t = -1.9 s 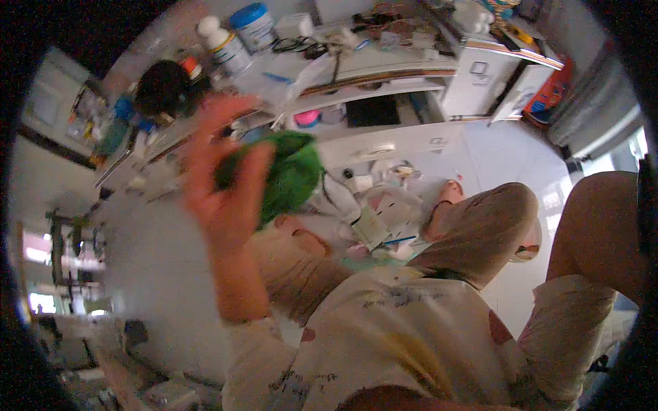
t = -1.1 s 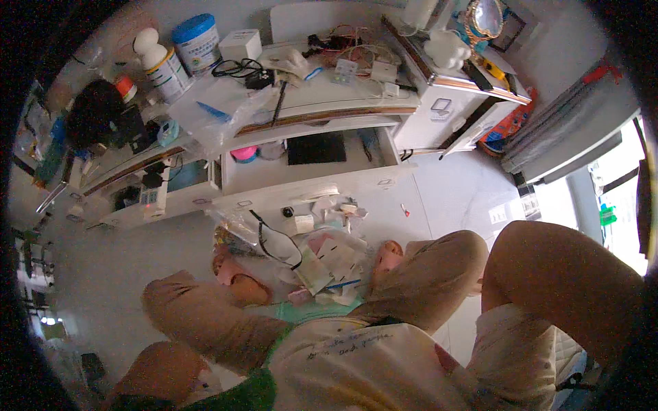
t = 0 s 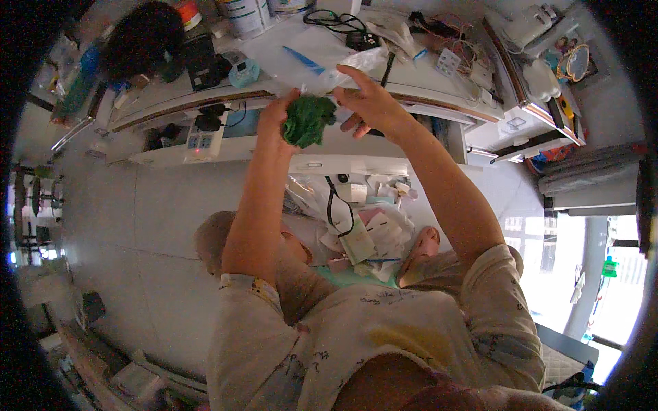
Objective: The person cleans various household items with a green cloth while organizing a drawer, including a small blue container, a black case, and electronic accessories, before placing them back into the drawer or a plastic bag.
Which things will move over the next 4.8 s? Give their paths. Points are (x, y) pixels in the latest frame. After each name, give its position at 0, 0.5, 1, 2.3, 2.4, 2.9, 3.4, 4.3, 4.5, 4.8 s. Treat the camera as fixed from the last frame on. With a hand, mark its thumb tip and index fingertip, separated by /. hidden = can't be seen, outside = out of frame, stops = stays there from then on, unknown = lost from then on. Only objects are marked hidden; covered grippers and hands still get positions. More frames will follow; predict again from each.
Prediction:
green cloth: (307, 119) (300, 105) (261, 103) (366, 227) (367, 230) (335, 238) (311, 231) (293, 224) (292, 226) (300, 231)
clear plastic bag with Haier manual: (306, 62) (300, 55) (321, 20) (411, 153) (395, 166) (356, 172) (343, 168) (336, 169) stops
left hand: (293, 91)/(306, 93) (274, 81)/(285, 80) (237, 88)/(243, 85) (378, 190)/(378, 182) (374, 194)/(373, 194) (345, 200)/(345, 193) (313, 189)/(312, 182) (289, 183)/(286, 177) (287, 185)/(282, 172) (296, 189)/(289, 178)
right hand: (335, 93)/(340, 72) (337, 44)/(333, 48) (348, 41)/(347, 33) (464, 189)/(459, 177) (451, 209)/(450, 194) (437, 198)/(446, 173) (425, 193)/(416, 180) (429, 176)/(421, 170) (430, 177)/(421, 170) (429, 184)/(420, 176)

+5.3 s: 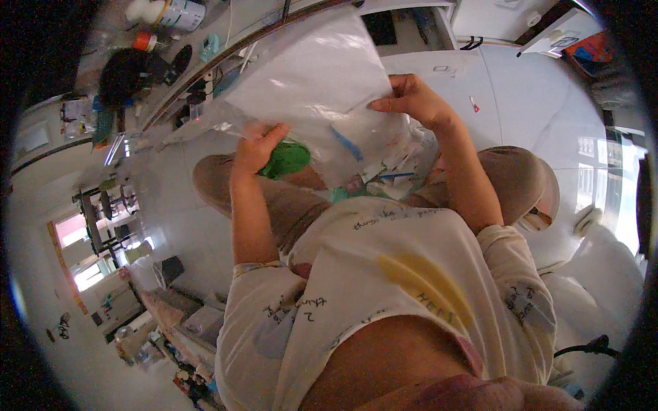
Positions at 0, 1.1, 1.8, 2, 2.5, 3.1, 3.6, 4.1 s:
green cloth: (286, 159) hidden hidden (400, 101) (369, 79) (397, 98) (400, 133) (362, 61)
clear plastic bag with Haier manual: (314, 98) (374, 76) (350, 63) (408, 35) (392, 51) (405, 49) (415, 50) (371, 64)
left hand: (283, 127)/(284, 121) (359, 95)/(363, 72) (331, 75)/(328, 55) (404, 120)/(393, 91) (376, 82)/(371, 61) (403, 108)/(388, 77) (406, 130)/(399, 103) (369, 74)/(359, 34)
right hand: (374, 105)/(369, 97) (388, 130)/(367, 104) (374, 119)/(364, 88) (410, 85)/(400, 70) (394, 94)/(382, 85) (405, 94)/(404, 65) (413, 97)/(414, 66) (383, 110)/(380, 84)

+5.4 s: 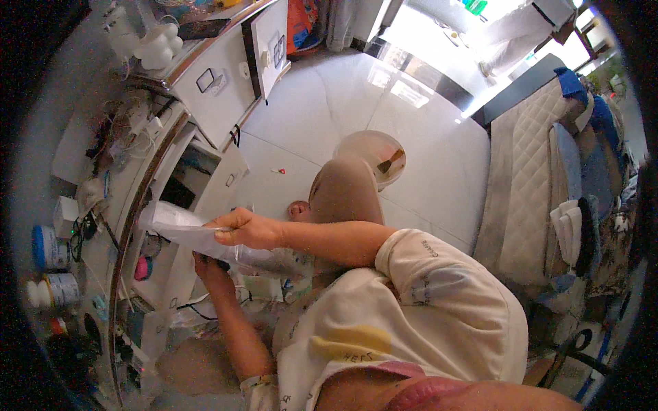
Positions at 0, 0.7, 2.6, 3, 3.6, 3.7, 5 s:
green cloth: (214, 263) (246, 256) (222, 287) (246, 272) (259, 219) (262, 198) (211, 183)
clear plastic bag with Haier manual: (211, 238) (205, 221) (181, 265) (196, 256) (165, 283) (143, 302) (186, 252)
left hand: (211, 246)/(205, 234) (250, 246)/(233, 236) (224, 277)/(202, 269) (230, 271)/(218, 264) (195, 296)/(170, 298) (187, 307)/(170, 302) (185, 281)/(187, 255)
right hand: (215, 237)/(202, 233) (213, 218)/(199, 206) (247, 311)/(226, 292) (246, 280)/(231, 253) (262, 233)/(254, 214) (268, 213)/(260, 193) (210, 189)/(203, 180)

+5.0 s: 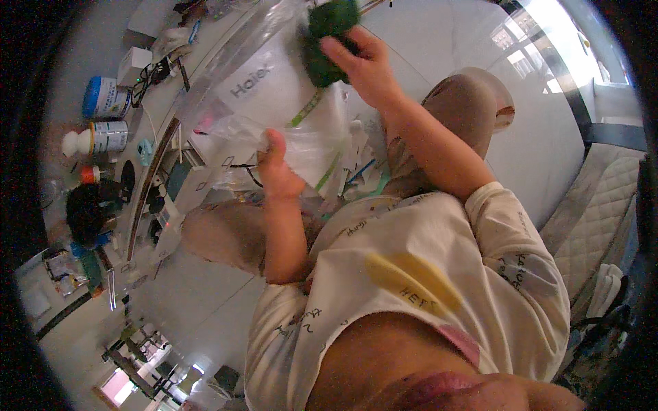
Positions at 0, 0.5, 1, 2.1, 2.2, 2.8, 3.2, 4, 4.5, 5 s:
green cloth: (329, 41) (291, 125) (350, 56) (299, 115) (295, 121) (332, 90) (339, 82) (225, 32) hidden hidden
clear plastic bag with Haier manual: (272, 103) (259, 71) (250, 82) (266, 78) (253, 81) (274, 104) (207, 116) (238, 151) (208, 205) (214, 180)
left hand: (261, 130)/(270, 108) (235, 104)/(261, 81) (224, 108)/(240, 77) (257, 117)/(279, 101) (243, 119)/(264, 103) (269, 133)/(279, 120) (194, 160)/(203, 142) (229, 196)/(234, 185) (202, 234)/(208, 223) (225, 223)/(216, 218)
right hand: (326, 45)/(321, 36) (310, 150)/(298, 136) (344, 78)/(347, 60) (315, 128)/(301, 113) (311, 136)/(297, 124) (331, 82)/(326, 73) (336, 57)/(332, 55) (209, 26)/(199, 8) (182, 87)/(184, 78) (251, 150)/(262, 144)

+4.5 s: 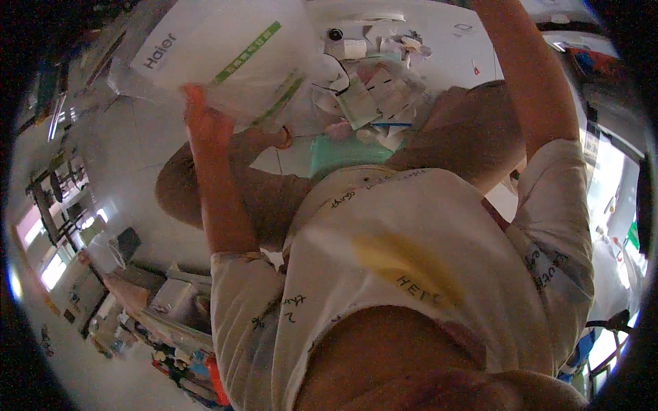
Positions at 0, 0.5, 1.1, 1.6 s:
clear plastic bag with Haier manual: (221, 57) (258, 33) outside outside
left hand: (192, 87)/(207, 77) (228, 88)/(219, 76) outside unknown
right hand: outside (346, 35)/(355, 38) unknown

